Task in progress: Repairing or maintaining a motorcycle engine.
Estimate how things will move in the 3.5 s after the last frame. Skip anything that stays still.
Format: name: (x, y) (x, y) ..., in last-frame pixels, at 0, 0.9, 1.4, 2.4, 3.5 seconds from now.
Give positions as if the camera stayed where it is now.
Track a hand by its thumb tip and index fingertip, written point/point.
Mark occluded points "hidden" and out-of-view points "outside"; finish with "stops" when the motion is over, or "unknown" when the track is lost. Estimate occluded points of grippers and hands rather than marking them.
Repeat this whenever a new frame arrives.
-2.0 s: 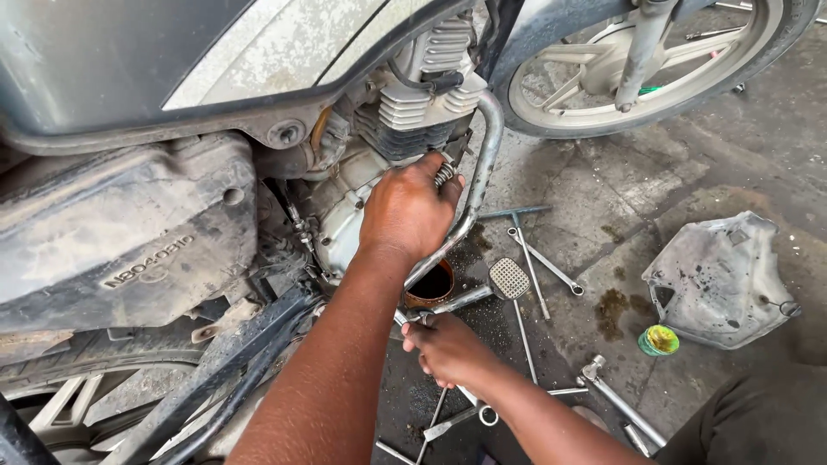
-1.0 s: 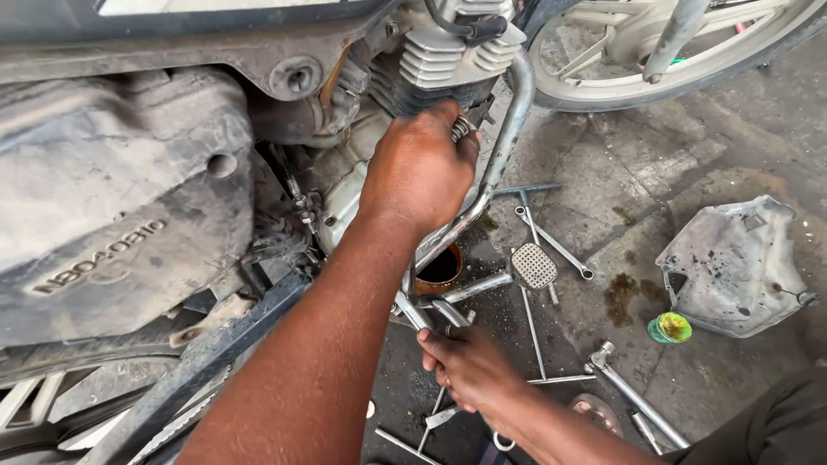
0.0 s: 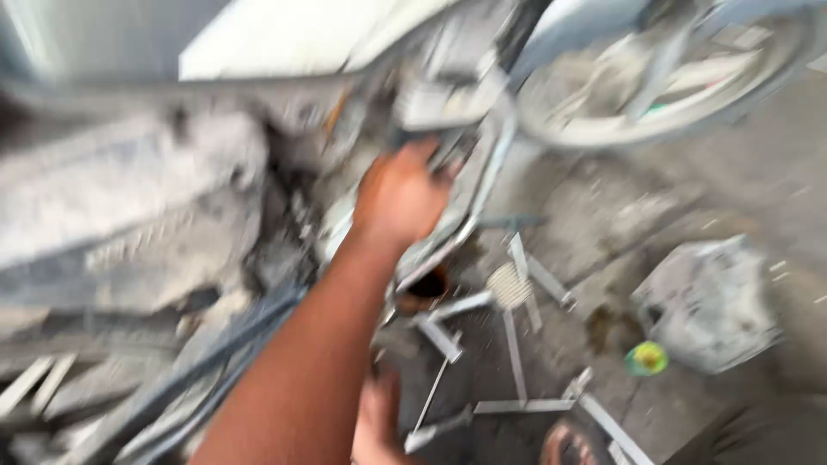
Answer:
long steel ring spanner: (417, 373) (439, 378) (419, 388) (410, 377) (401, 375)
kick-start lever with ribbed grip: (411, 194) (426, 207) (417, 201) (400, 189) (412, 173)
left hand: (459, 163)/(442, 145) (473, 172)/(457, 145) (463, 165)/(445, 137) (452, 157)/(452, 136) (466, 151)/(466, 121)
right hand: (359, 352)/(346, 359) (397, 328)/(405, 364) (392, 328)/(394, 369) (397, 330)/(395, 364) (399, 336)/(381, 363)

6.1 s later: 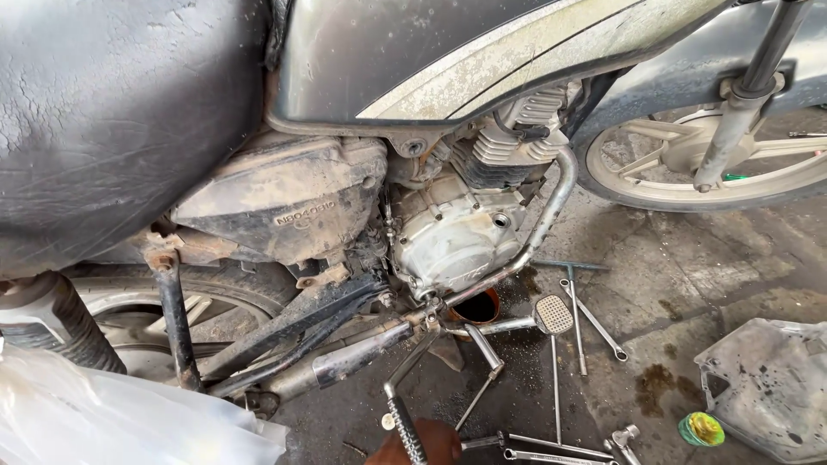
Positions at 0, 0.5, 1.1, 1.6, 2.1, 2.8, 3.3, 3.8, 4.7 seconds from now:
purple cloth rag: hidden hidden (513, 399) (530, 374) (561, 365) (569, 401) (579, 415) hidden hidden
clutch cable with metal adjuster: (388, 217) (388, 217) (388, 217) (388, 217) (388, 217) (388, 217) (388, 217) (388, 217) (412, 221)
left hand: (454, 457)/(455, 457) (481, 451)/(484, 445) (511, 381)/(506, 373) (532, 397)/(523, 382) (490, 332)/(486, 310) unknown

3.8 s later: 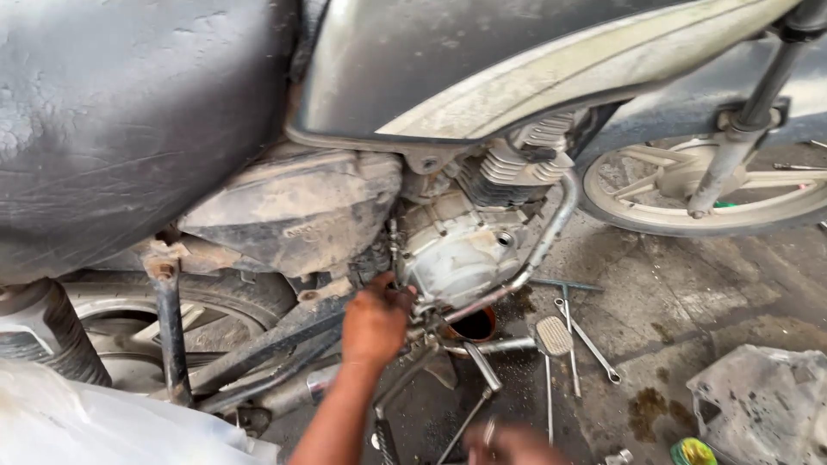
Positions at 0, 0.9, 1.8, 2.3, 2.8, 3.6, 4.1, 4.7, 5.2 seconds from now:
clutch cable with metal adjuster: (394, 232) (405, 241) (400, 245) (400, 248) (398, 249) stops
left hand: (411, 291)/(398, 285) (419, 283)/(391, 251) (402, 291)/(406, 266) (403, 281)/(409, 264) (404, 283)/(406, 266) (401, 282)/(406, 263) (403, 278)/(406, 261) stops
right hand: (481, 433)/(471, 438) (415, 224)/(415, 239) (413, 254)/(416, 246) (418, 263)/(420, 249) (415, 263)/(412, 257) (417, 265)/(414, 250) (419, 257)/(408, 257) (417, 267)/(417, 250) (410, 267)/(413, 249)

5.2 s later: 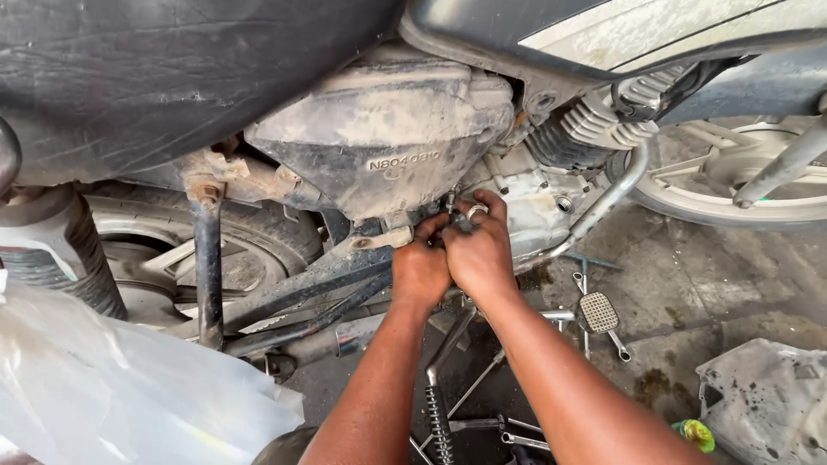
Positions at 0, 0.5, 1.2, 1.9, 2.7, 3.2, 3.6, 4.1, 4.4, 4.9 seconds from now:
right hand: (455, 232)/(459, 212) (465, 228)/(475, 200) (469, 237)/(454, 215) (474, 216)/(458, 193) (464, 230)/(468, 206) (460, 239)/(459, 217) (465, 229)/(465, 210) (446, 205)/(455, 216) (447, 209)/(447, 213) (449, 205)/(448, 212)

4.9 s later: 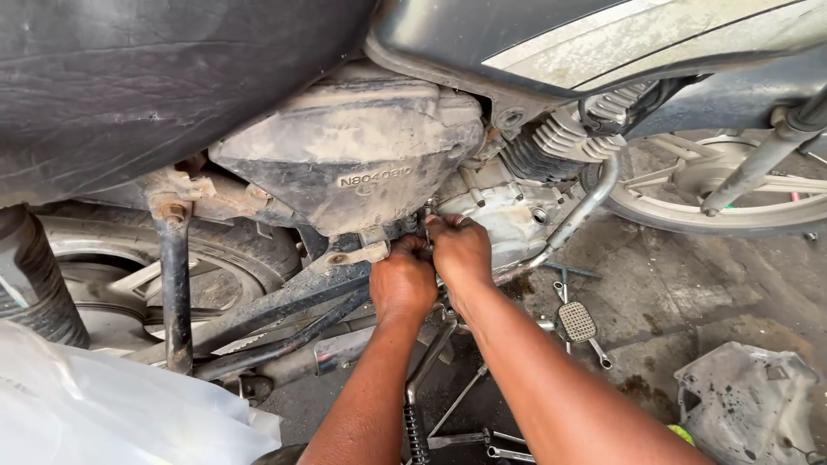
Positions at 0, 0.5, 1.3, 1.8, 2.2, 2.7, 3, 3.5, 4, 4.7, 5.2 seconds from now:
right hand: (428, 218)/(428, 225) (426, 218)/(421, 224) (430, 223)/(423, 219) (425, 220)/(427, 220) (426, 220)/(430, 219) (429, 227)/(424, 223) (432, 222)/(426, 223) (431, 221)/(431, 219) (438, 220)/(425, 225) (436, 225)/(428, 222) (442, 246)/(436, 225)

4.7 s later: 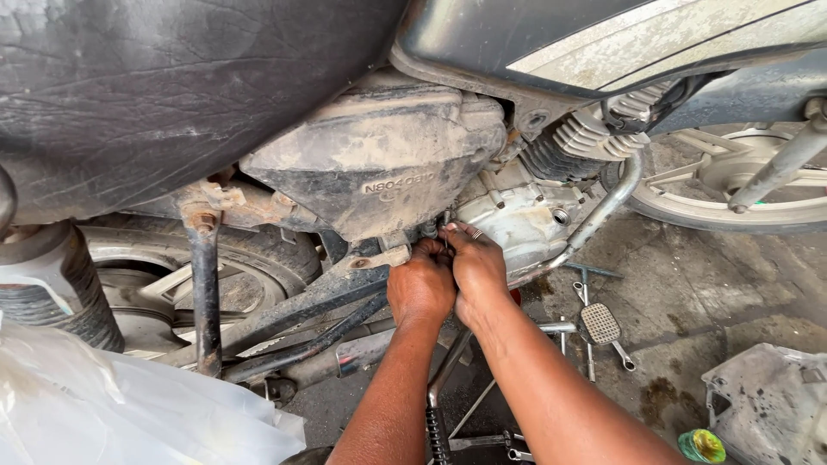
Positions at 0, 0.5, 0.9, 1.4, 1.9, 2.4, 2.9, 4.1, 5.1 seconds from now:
clutch cable with metal adjuster: (447, 221) (445, 228) (447, 222) (446, 227) (449, 226) (452, 230) (455, 227) (458, 246) (448, 221)
left hand: (443, 255)/(443, 255) (446, 256)/(442, 254) (445, 258)/(442, 257) (449, 258)/(443, 260) (456, 257)/(453, 258) (450, 257)/(456, 249) (466, 252)/(460, 236) (451, 253)/(453, 249) (447, 261)/(456, 254)
right hand: (452, 229)/(444, 226) (458, 251)/(452, 229) (463, 241)/(459, 225) (465, 211)/(461, 197) (462, 197)/(457, 200) (451, 195)/(451, 187) (469, 202)/(464, 209) (470, 197)/(461, 193) (460, 207)/(457, 207)

